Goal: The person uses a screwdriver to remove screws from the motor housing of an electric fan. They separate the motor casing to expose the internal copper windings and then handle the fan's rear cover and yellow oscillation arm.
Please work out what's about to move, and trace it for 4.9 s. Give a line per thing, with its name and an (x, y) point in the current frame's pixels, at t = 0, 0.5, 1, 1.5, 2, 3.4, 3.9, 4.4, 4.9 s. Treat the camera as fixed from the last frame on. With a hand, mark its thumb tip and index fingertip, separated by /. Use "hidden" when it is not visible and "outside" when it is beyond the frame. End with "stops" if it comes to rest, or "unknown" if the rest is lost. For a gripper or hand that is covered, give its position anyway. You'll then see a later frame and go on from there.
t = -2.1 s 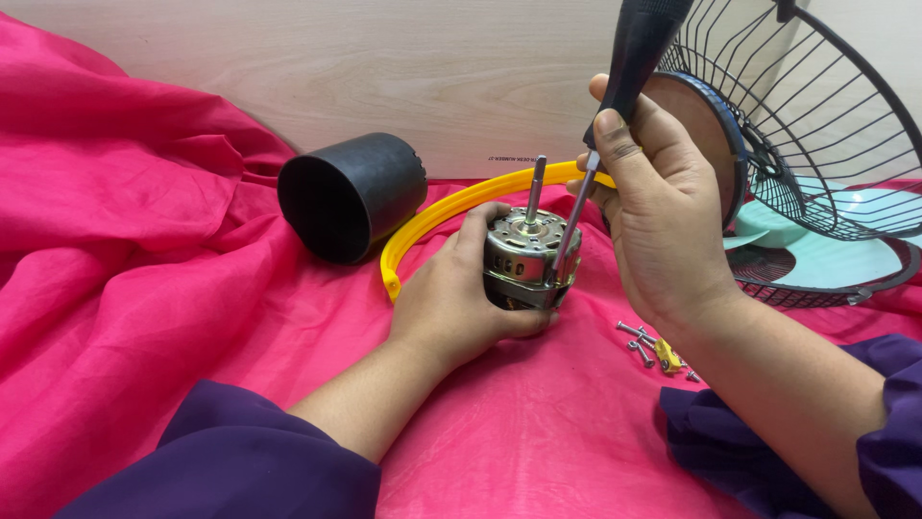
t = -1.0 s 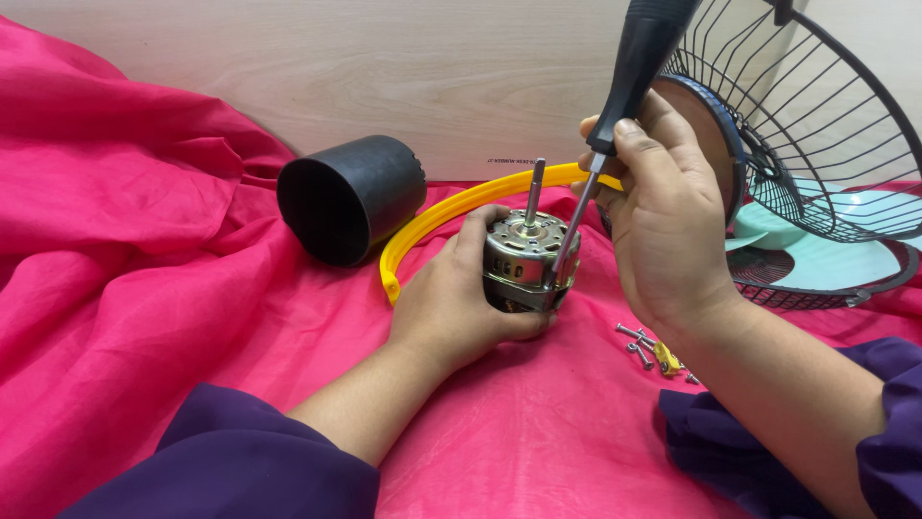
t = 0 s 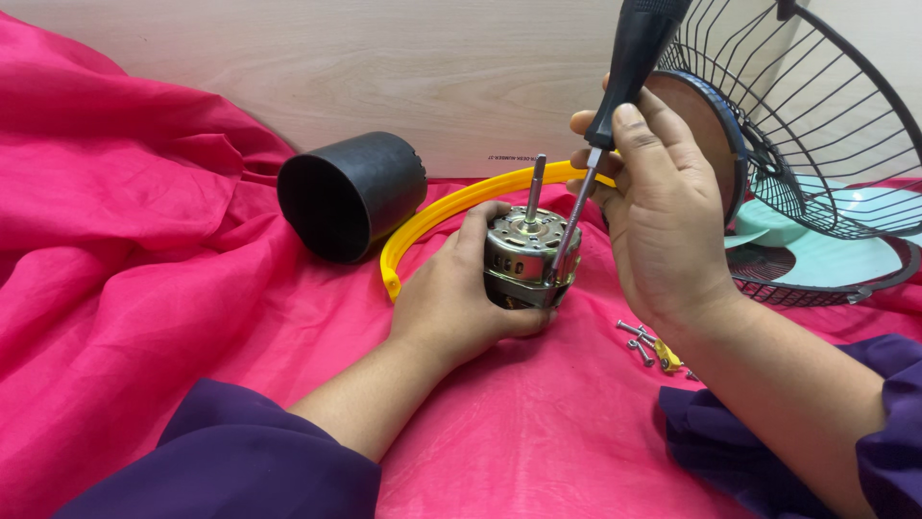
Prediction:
right hand: (626, 124)/(609, 86) (601, 127)/(593, 93) (601, 125)/(591, 86) (607, 123)/(599, 81) (615, 123)/(603, 83) (625, 120)/(606, 89) (614, 124)/(597, 93) (636, 117)/(606, 91) (647, 118)/(615, 99)

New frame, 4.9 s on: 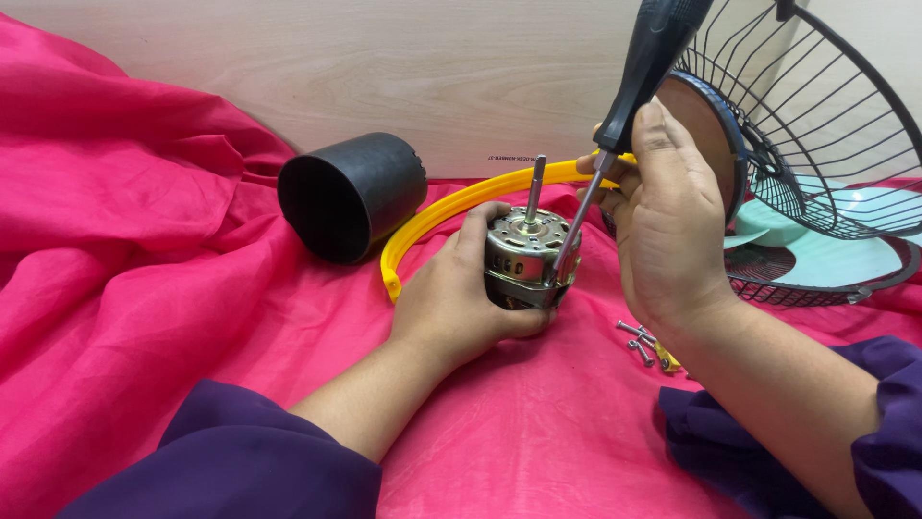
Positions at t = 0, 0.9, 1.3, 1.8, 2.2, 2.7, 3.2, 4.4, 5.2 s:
black-handled screwdriver: (622, 118) (612, 117) (625, 119) (629, 119) (632, 121) (628, 118) (604, 113) (667, 127) (596, 117)
right hand: (648, 119)/(616, 100) (633, 129)/(619, 85) (644, 125)/(628, 85) (646, 121)/(634, 84) (649, 125)/(632, 85) (646, 124)/(628, 86) (614, 116)/(608, 81) (623, 121)/(654, 106) (626, 113)/(598, 94)

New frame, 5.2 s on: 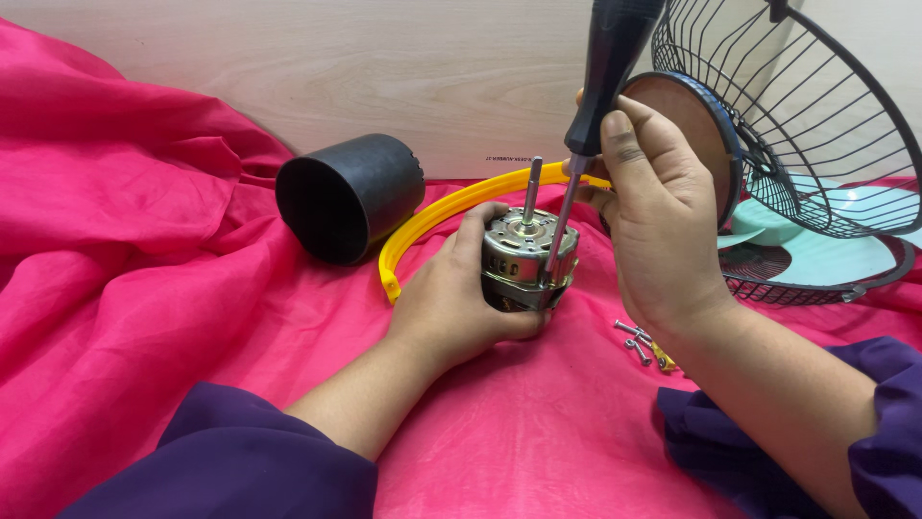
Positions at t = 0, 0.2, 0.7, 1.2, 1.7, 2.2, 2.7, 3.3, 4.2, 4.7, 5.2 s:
black-handled screwdriver: (591, 121) (616, 121) (614, 121) (655, 106) (661, 106) (577, 186) (576, 195) (664, 245) (567, 311) (608, 294) (636, 155)
long silver screw: (547, 278) (549, 278) (549, 277) (551, 277) (548, 269) (511, 236) (543, 217) (656, 282) (650, 322) (646, 348) (646, 348)
left hand: (545, 319)/(497, 205) (538, 325)/(491, 207) (539, 330)/(488, 205) (557, 305)/(501, 180) (556, 282)/(540, 257) (529, 236)/(521, 215) (532, 227)/(525, 211) (533, 277)/(529, 220) (468, 237)/(478, 212) (486, 230)/(488, 215) (521, 228)/(492, 204)
right hand: (620, 117)/(593, 98) (642, 120)/(616, 106) (641, 118)/(614, 104) (690, 94)/(655, 90) (697, 96)/(658, 96) (544, 218)/(548, 213) (545, 253)/(553, 225) (656, 298)/(654, 283) (575, 336)/(522, 314) (596, 332)/(607, 307) (627, 186)/(615, 161)

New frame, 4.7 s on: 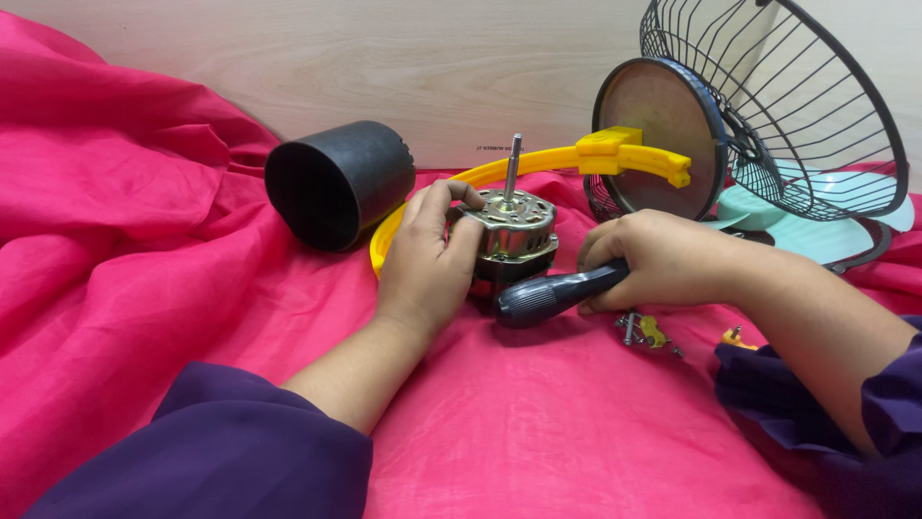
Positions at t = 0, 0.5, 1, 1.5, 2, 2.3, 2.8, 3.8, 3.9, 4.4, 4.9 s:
black-handled screwdriver: (594, 281) (617, 142) (638, 114) (562, 87) (578, 92) (581, 96) (582, 94) (556, 96) (551, 95) (573, 95) (566, 97)
long silver screw: hidden hidden (538, 250) (515, 256) (516, 257) (518, 260) (521, 260) (524, 265) stops
left hand: (472, 219)/(473, 205) (506, 217)/(477, 194) (494, 217)/(468, 203) (494, 216)/(484, 202) (500, 225)/(489, 197) (497, 225)/(489, 199) (501, 228)/(488, 197) (534, 306)/(489, 192) (534, 305)/(489, 193) (525, 308)/(491, 196) (532, 307)/(488, 193)
right hand: (582, 318)/(593, 294) (608, 172)/(597, 148) (657, 99)/(636, 83) (578, 73)/(553, 58) (604, 77)/(563, 47) (609, 81)/(568, 44) (577, 81)/(545, 63) (562, 102)/(525, 79) (574, 97)/(543, 67) (570, 103)/(567, 67) (562, 110)/(550, 63)

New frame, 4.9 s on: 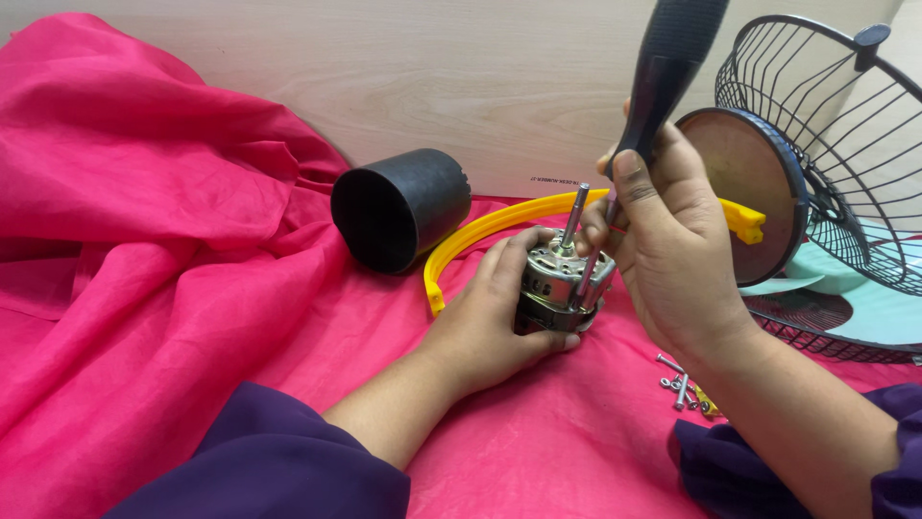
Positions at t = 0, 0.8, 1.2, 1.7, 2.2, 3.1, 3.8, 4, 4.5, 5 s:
black-handled screwdriver: (634, 144) (632, 147) (631, 146) (616, 150) (636, 149) (632, 142) (640, 141) stops
right hand: (629, 157)/(619, 108) (646, 161)/(635, 118) (644, 163)/(639, 129) (648, 158)/(634, 116) (672, 143)/(648, 114) (654, 145)/(651, 94) (624, 158)/(633, 105) (646, 156)/(636, 105) (648, 155)/(638, 113) (634, 152)/(622, 116)

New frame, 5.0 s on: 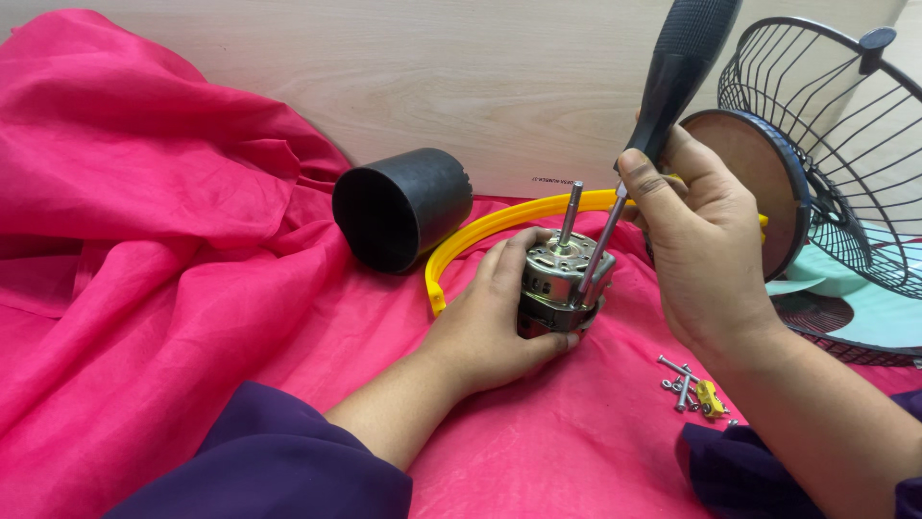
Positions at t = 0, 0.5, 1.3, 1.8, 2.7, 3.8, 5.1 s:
black-handled screwdriver: (644, 144) (630, 146) (622, 145) (646, 146) (643, 147) (642, 144) (636, 145)
right hand: (638, 155)/(626, 119) (652, 157)/(635, 107) (643, 156)/(633, 110) (664, 154)/(650, 115) (661, 150)/(658, 105) (641, 161)/(640, 110) (648, 153)/(635, 105)

